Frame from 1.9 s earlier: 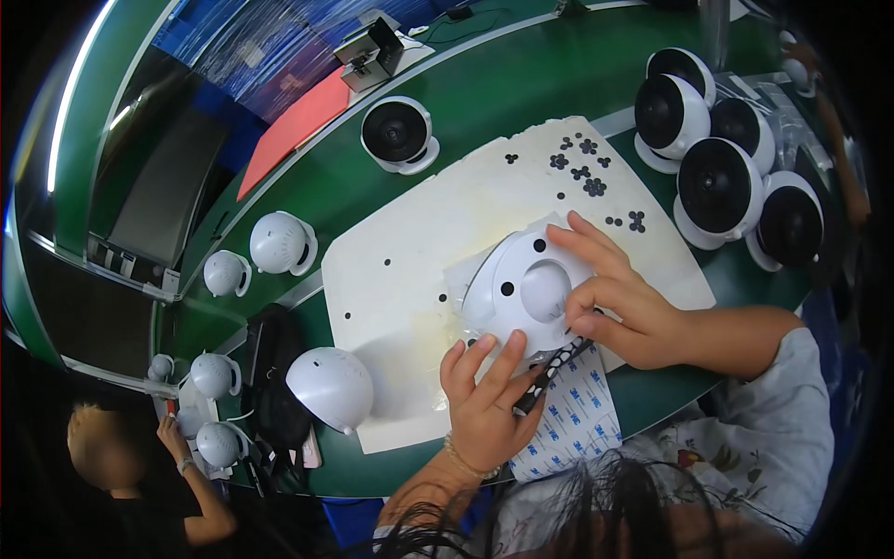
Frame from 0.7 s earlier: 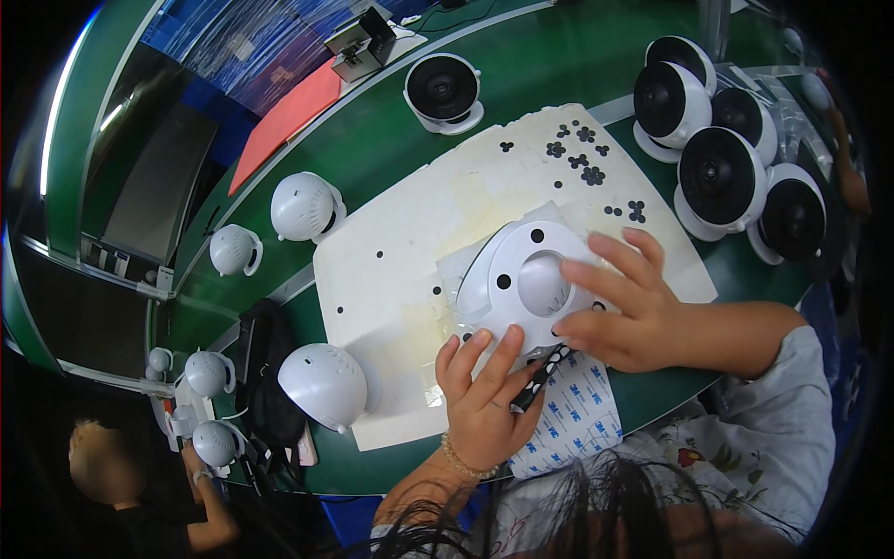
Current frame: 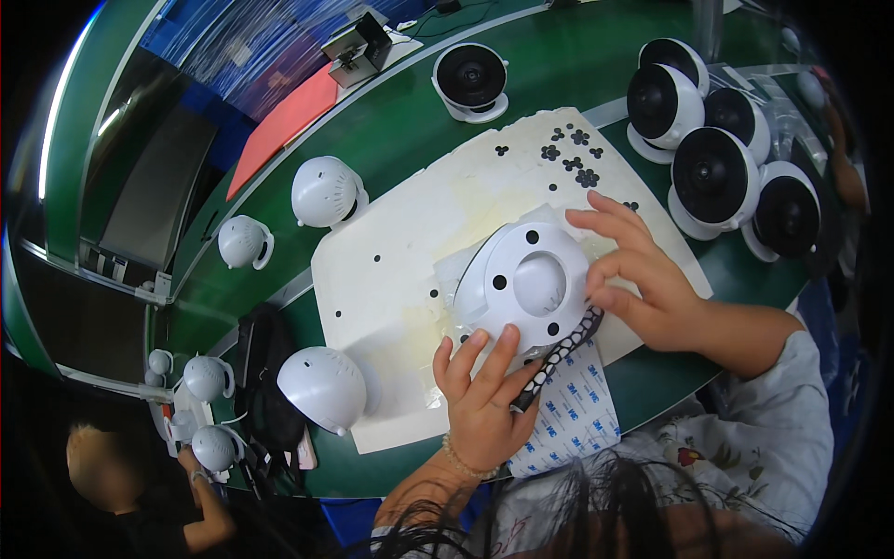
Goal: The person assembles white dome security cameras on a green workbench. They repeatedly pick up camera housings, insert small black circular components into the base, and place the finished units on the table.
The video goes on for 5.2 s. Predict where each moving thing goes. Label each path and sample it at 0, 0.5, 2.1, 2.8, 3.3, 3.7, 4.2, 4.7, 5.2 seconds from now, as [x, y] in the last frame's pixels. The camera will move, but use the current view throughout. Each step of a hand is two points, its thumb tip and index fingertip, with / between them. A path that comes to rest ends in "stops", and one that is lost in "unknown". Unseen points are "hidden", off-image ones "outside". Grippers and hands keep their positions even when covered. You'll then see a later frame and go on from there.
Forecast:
white dome camera: [520, 282] [520, 282] [477, 61] [401, 63] stops
white dome camera: [328, 191] [328, 191] [328, 191] [328, 191] [407, 98] [281, 235] [463, 314] [484, 311] [484, 311]
white dome camera: [244, 242] [244, 242] [244, 242] [244, 242] [244, 242] [244, 242] [244, 242] [244, 242] [303, 147]
strip of black adhesive pads: [559, 358] [558, 358] [556, 356] [570, 362] [575, 365] [577, 368] [581, 371] stops
left hand: [527, 385]/[535, 366] [528, 388]/[532, 366] [531, 382]/[532, 365] [545, 388]/[549, 355] [538, 389]/[551, 360] [535, 391]/[550, 363] [540, 400]/[554, 367] [536, 402]/[555, 371] [541, 391]/[557, 365]
right hand: [595, 307]/[591, 297] [592, 293]/[585, 282] [504, 111]/[504, 107] [438, 150]/[455, 134] [433, 122]/[441, 110] [438, 121]/[425, 135] [561, 261]/[544, 238] [367, 140]/[390, 82] [350, 154]/[359, 89]

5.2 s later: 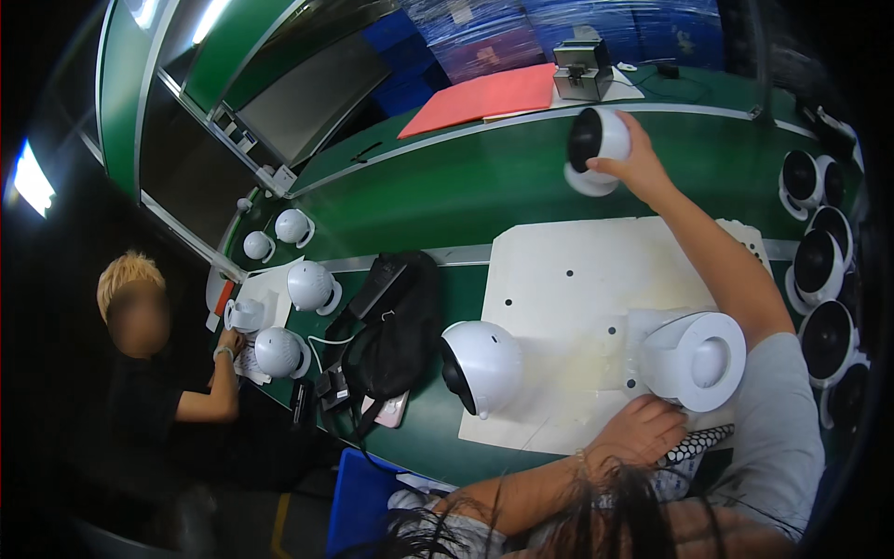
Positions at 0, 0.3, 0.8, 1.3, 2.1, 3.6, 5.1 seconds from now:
white dome camera: [693, 361] [693, 361] [693, 361] [685, 349] [711, 354] stops
white dome camera: [596, 147] [528, 271] [521, 273] stops
strip of black adhesive pads: [696, 444] [695, 443] [692, 441] [683, 427] [677, 407] [671, 410] [673, 435]
left hand: [654, 449]/[681, 431] [654, 451]/[681, 431] [652, 453]/[681, 427] [660, 440]/[666, 418] [643, 421]/[634, 412] [642, 421]/[627, 420] [651, 448]/[655, 437]
right hand: [590, 169]/[613, 117] [560, 294]/[543, 223] [712, 341]/[720, 292] [716, 327]/[695, 304] [733, 407]/[731, 373] [738, 420]/[748, 401] [743, 330]/[742, 288]

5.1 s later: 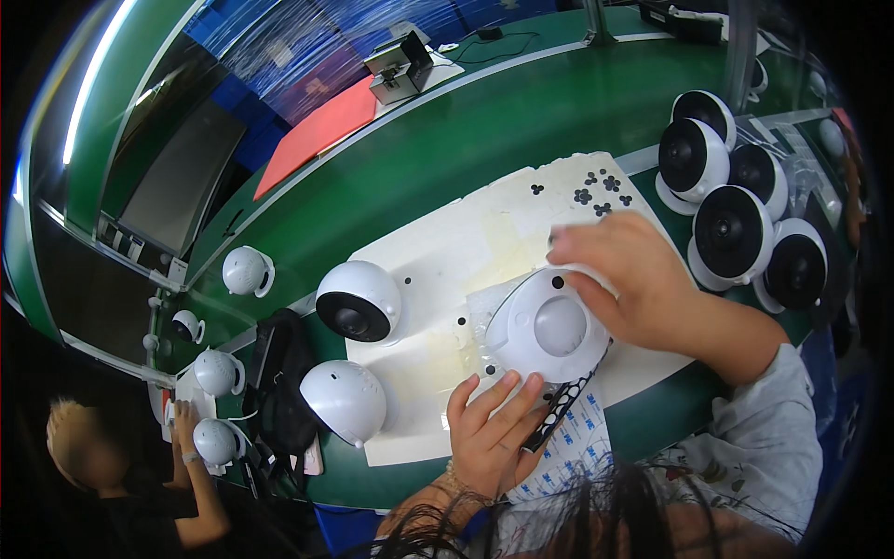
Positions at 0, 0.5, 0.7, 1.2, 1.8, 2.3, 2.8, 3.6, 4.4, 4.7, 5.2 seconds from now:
white dome camera: [546, 326] [546, 326] [546, 326] [546, 326] [546, 326] [546, 326] [546, 326] [548, 319] [520, 115] [561, 102] [561, 102]
white dome camera: [247, 270] [247, 270] [247, 270] [247, 270] [247, 270] [247, 270] [247, 270] [247, 270] [247, 270] [247, 270] [347, 197]
strip of black adhesive pads: [562, 405] [564, 404] [563, 406] [562, 399] [557, 402] [548, 412] [563, 390] [558, 395] [588, 387] [586, 403] [589, 394]
left hand: [543, 424]/[538, 414] [545, 422]/[543, 411] [546, 423]/[543, 412] [547, 414]/[543, 405] [544, 413]/[538, 406] [545, 412]/[539, 405] [544, 411]/[535, 407] [545, 411]/[534, 407] [564, 417]/[568, 388] [567, 426]/[583, 392] [566, 417]/[576, 383]
right hand: [585, 280]/[551, 241] [543, 317]/[513, 253] [542, 316]/[516, 250] [570, 340]/[546, 326] [579, 369]/[577, 360] [578, 406]/[569, 390] [610, 322]/[605, 319] [600, 322]/[585, 306] [527, 167]/[521, 160] [421, 228]/[412, 212] [412, 198]/[415, 184]

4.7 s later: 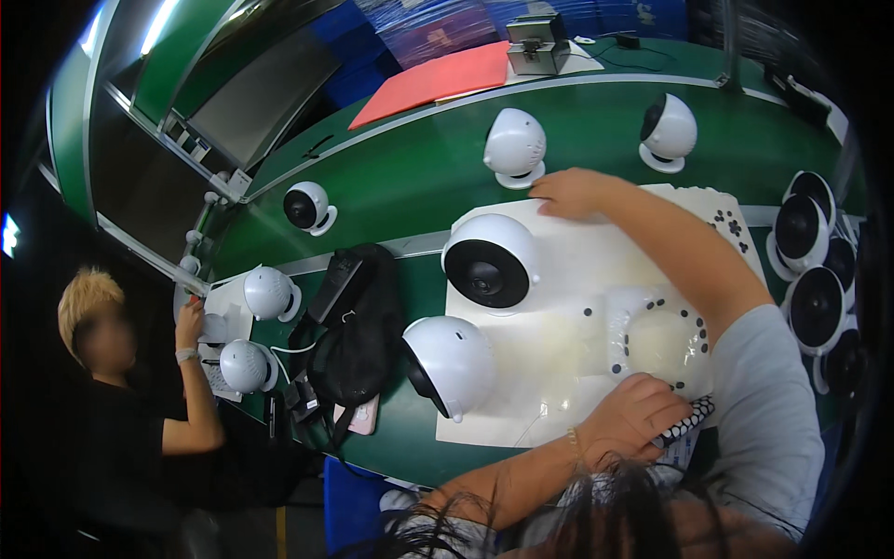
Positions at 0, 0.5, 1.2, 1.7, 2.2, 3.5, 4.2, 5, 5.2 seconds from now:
white dome camera: [514, 145] [557, 137] [719, 338] [708, 335] stops
strip of black adhesive pads: [684, 421] [690, 413] [685, 400] [669, 414] [665, 418] [687, 415] stops
left hand: [657, 440]/[688, 410] [661, 432]/[685, 399] [655, 419]/[663, 397] [644, 423]/[663, 404] [647, 421]/[662, 407] [646, 438]/[658, 418] [655, 437]/[660, 416] [655, 429]/[662, 412] [655, 427]/[659, 411]
right hand: [543, 204]/[535, 185] [553, 171]/[557, 158] [727, 343]/[736, 313] [691, 454]/[695, 447] [687, 442]/[681, 438] [737, 306]/[736, 227] [713, 322]/[709, 273] [721, 369]/[721, 347] [719, 379]/[721, 369]

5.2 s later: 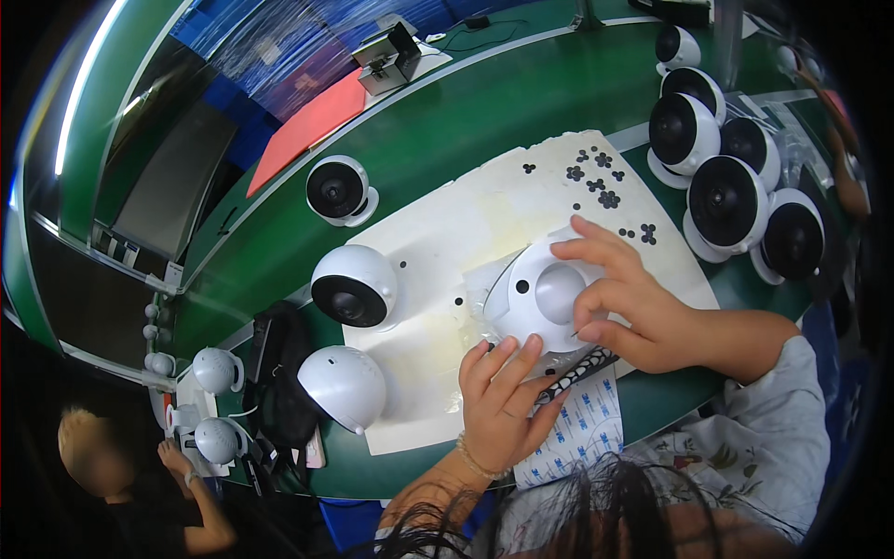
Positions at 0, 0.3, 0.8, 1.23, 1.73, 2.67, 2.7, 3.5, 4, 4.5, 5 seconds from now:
white dome camera: [353, 285] [353, 285] [353, 285] [353, 285] [353, 285] [353, 285] [353, 285] [353, 285] [383, 287] [540, 290] [542, 302]
white dome camera: [542, 295] [542, 295] [542, 295] [542, 295] [542, 295] [553, 218] [551, 191] [691, 46] stops
strip of black adhesive pads: [577, 373] [576, 373] [572, 372] [556, 387] [586, 366] [591, 376] [591, 377] [595, 379] [594, 374] [574, 369] [531, 381]
left hand: [555, 394]/[547, 378] [556, 391]/[544, 380] [558, 389]/[535, 382] [561, 395]/[539, 384] [560, 392]/[536, 389] [568, 403]/[556, 384] [570, 407]/[560, 387] [581, 406]/[582, 358] [577, 397]/[584, 370] [547, 393]/[548, 373] [529, 391]/[518, 383]
right hand: [587, 333]/[588, 322] [582, 337]/[583, 331] [587, 344]/[587, 334] [587, 390]/[588, 378] [611, 301]/[608, 296] [591, 201]/[578, 202] [587, 172]/[575, 173] [408, 323]/[399, 307] [393, 283]/[392, 273] [572, 247]/[563, 253] [579, 373]/[569, 350]

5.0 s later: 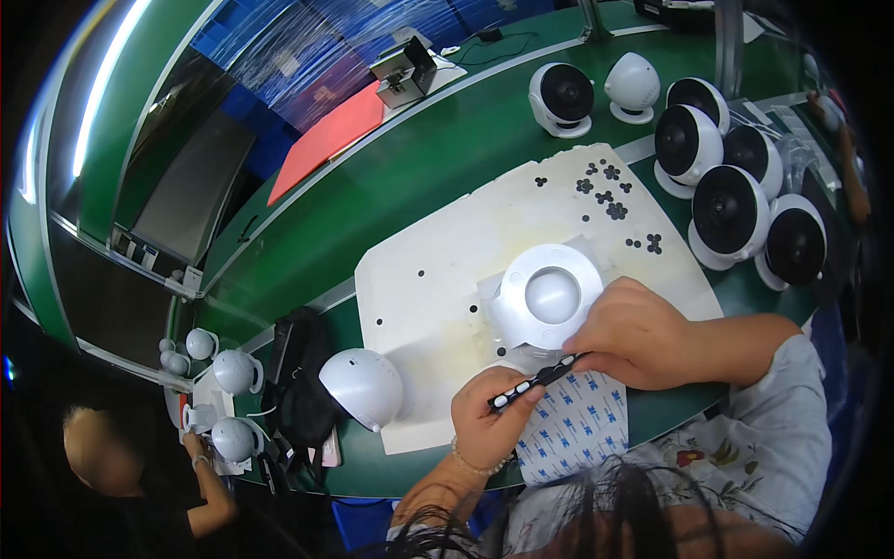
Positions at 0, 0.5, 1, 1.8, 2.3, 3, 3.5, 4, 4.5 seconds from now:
strip of black adhesive pads: [539, 380] [539, 382] [559, 387] [583, 374] [581, 376] [577, 384] [577, 377] stops
left hand: [538, 391]/[527, 383] [535, 391]/[524, 386] [549, 399]/[538, 391] [557, 404]/[559, 388] [555, 405]/[557, 389] [560, 406]/[559, 388] [559, 397]/[558, 382] [561, 392]/[552, 384] [561, 389]/[550, 382]
right hand: [584, 373]/[573, 351] [592, 378]/[579, 372] [583, 396]/[548, 359] [588, 260]/[556, 187] [589, 273]/[555, 233] [550, 296]/[517, 245] [582, 344]/[573, 328] [579, 350]/[577, 342] [581, 354]/[576, 341]

